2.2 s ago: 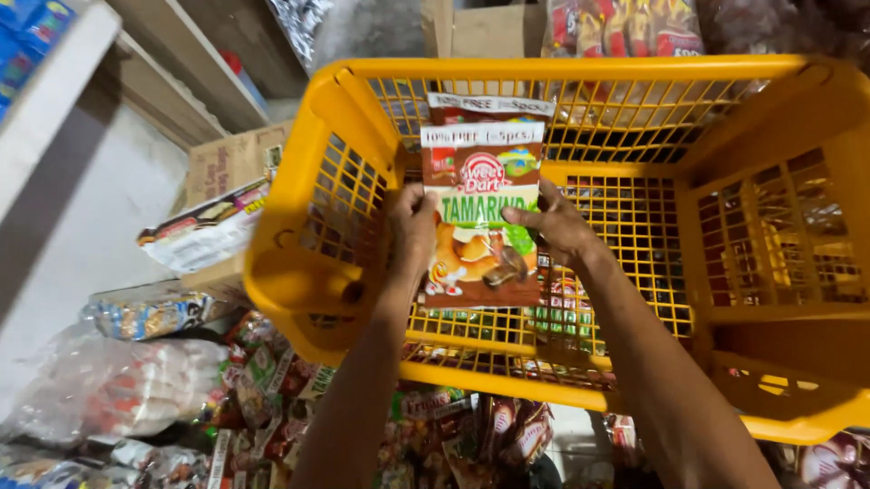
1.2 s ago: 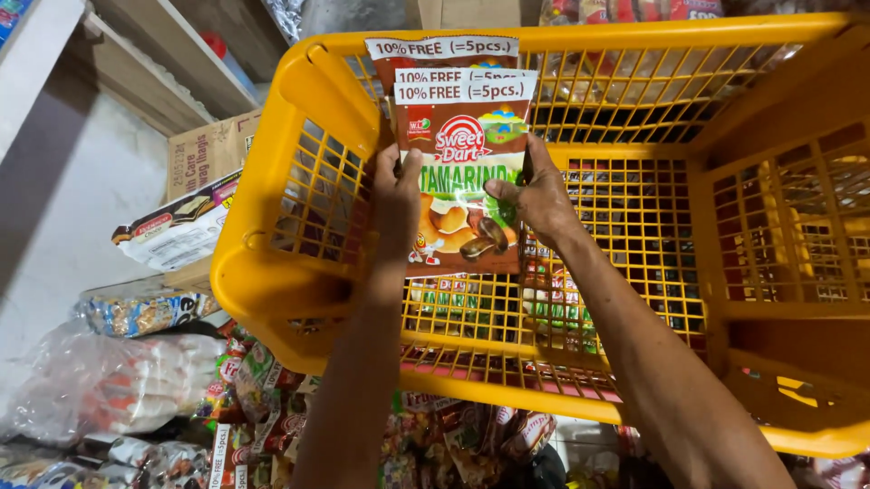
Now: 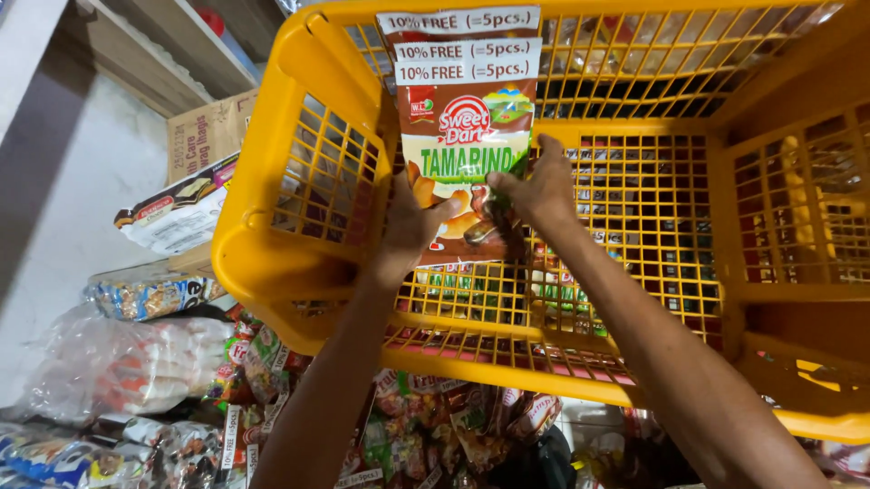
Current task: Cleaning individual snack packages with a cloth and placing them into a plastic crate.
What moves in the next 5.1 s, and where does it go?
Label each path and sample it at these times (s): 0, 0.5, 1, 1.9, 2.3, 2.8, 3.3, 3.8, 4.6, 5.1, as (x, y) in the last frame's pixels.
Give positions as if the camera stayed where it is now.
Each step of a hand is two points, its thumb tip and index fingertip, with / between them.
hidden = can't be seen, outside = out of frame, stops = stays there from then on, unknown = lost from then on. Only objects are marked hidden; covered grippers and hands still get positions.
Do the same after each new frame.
stack of tamarind candy packets: (465, 152) (462, 157) (467, 155) (462, 156) (467, 158) (464, 162) (469, 162) (458, 172) (469, 180) (457, 182)
left hand: (458, 200)/(429, 167) (456, 206)/(433, 171) (443, 232)/(422, 177) (447, 236)/(414, 181) (440, 226)/(420, 173) (449, 219)/(434, 185) (453, 217)/(433, 193) (447, 223)/(414, 190) (444, 212)/(430, 198) (434, 204)/(432, 205)
right hand: (488, 176)/(546, 141) (491, 192)/(517, 152) (484, 216)/(532, 127) (490, 234)/(537, 148) (491, 237)/(522, 163) (491, 195)/(510, 141) (496, 196)/(502, 142) (522, 222)/(534, 180) (498, 217)/(512, 186) (491, 209)/(513, 178)

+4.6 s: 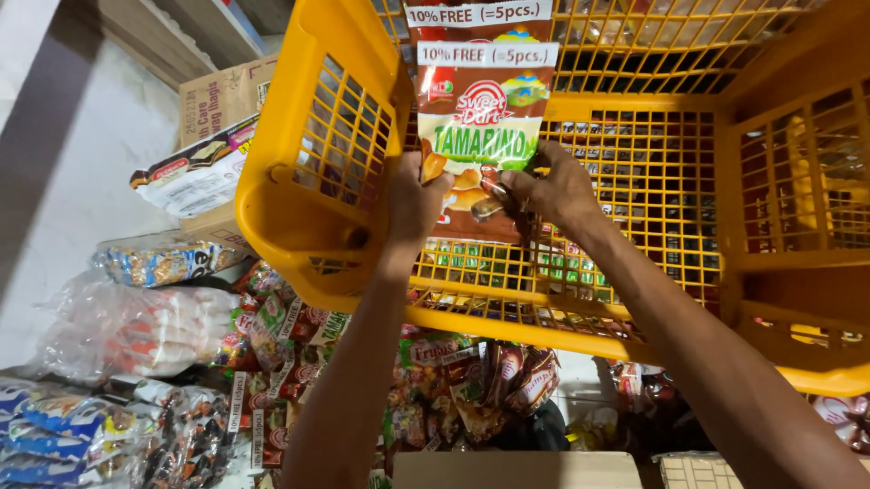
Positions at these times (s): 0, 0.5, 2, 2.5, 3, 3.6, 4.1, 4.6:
stack of tamarind candy packets: (478, 136) (465, 139) hidden hidden hidden (459, 231) stops
left hand: (450, 175)/(437, 162) (441, 167)/(439, 168) outside outside outside outside outside outside

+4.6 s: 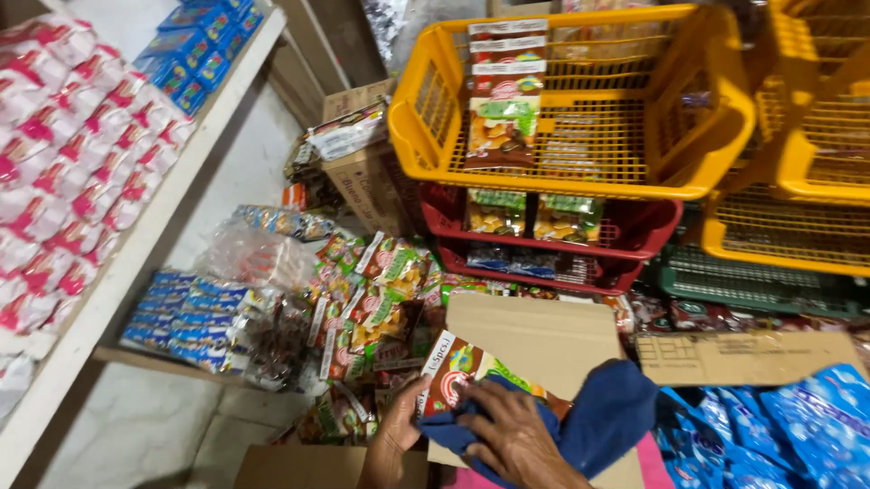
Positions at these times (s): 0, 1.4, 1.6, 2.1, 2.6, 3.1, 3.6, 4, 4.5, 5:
tamarind candy packet: (483, 384) (479, 398) (475, 391) (472, 395) (485, 408) (487, 395) (480, 393) (481, 352) (456, 344) (441, 339)
dark blue cloth: (571, 418) (574, 397) (580, 393) (568, 386) (573, 387) (593, 399) (582, 396) (559, 405) (564, 391) (572, 382)
left hand: (426, 376)/(435, 370) (424, 374)/(453, 366) (418, 371)/(454, 359) (410, 370)/(451, 352) (423, 376)/(455, 364) (419, 377)/(451, 363) (454, 388)/(482, 380) (471, 402)/(493, 385) (458, 377)/(465, 366) (455, 376)/(461, 354)
right hand: (466, 452)/(462, 418) (474, 380)/(462, 343) (471, 364)/(474, 327) (459, 345)/(462, 306) (474, 350)/(478, 316) (519, 385)/(521, 347) (495, 382)/(496, 345) (479, 403)/(483, 366) (499, 379)/(512, 347) (528, 371)/(522, 330)

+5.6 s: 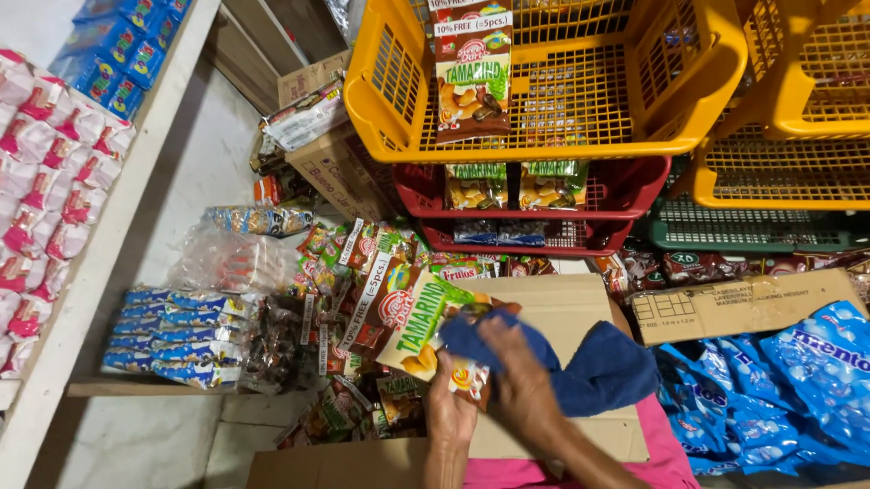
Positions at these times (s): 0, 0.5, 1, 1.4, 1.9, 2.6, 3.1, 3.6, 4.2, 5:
tamarind candy packet: (424, 326) (436, 338) (433, 325) (460, 337) (459, 345) (496, 338) (458, 357) (460, 378) (494, 396) (500, 405)
dark blue cloth: (564, 367) (569, 361) (568, 365) (568, 374) (561, 372) (606, 368) (561, 386) (566, 370) (561, 373) (560, 366)
left hand: (440, 358)/(451, 351) (433, 351)/(447, 331) (440, 354)/(470, 339) (444, 366)/(476, 352) (471, 375)/(471, 369) (497, 385)/(497, 373) (436, 380)/(460, 376) (424, 385)/(467, 371) (444, 399)/(473, 395) (483, 427)/(485, 422)
right hand: (509, 367)/(495, 325) (531, 355)/(510, 314) (516, 356)/(506, 316) (498, 355)/(480, 319) (485, 368)/(470, 329) (529, 352)/(527, 340) (488, 443)/(474, 396) (505, 397)/(507, 371) (479, 406)/(474, 371) (479, 384)/(461, 355)

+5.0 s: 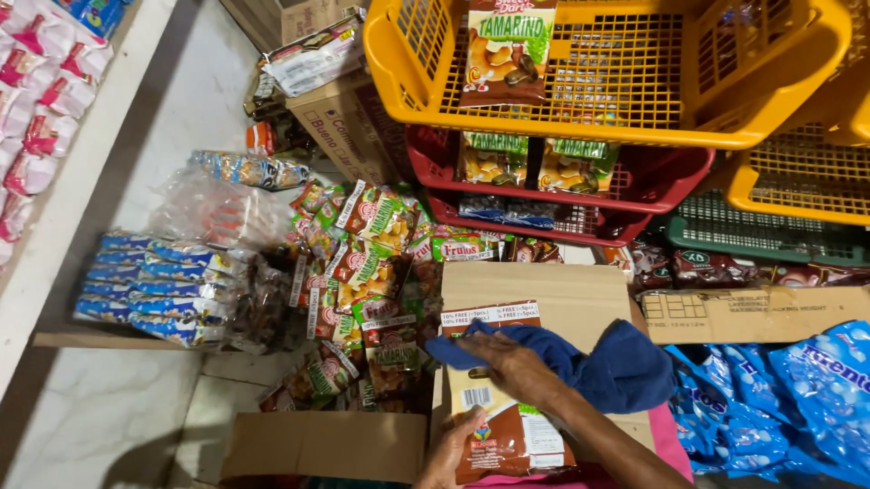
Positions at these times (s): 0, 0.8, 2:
dark blue cloth: (571, 364) (597, 357) (593, 367)
left hand: (482, 416)/(481, 408) (492, 412)/(473, 411) (491, 406)/(459, 410)
right hand: (483, 373)/(468, 341) (497, 327)/(501, 310) (516, 389)/(514, 366)

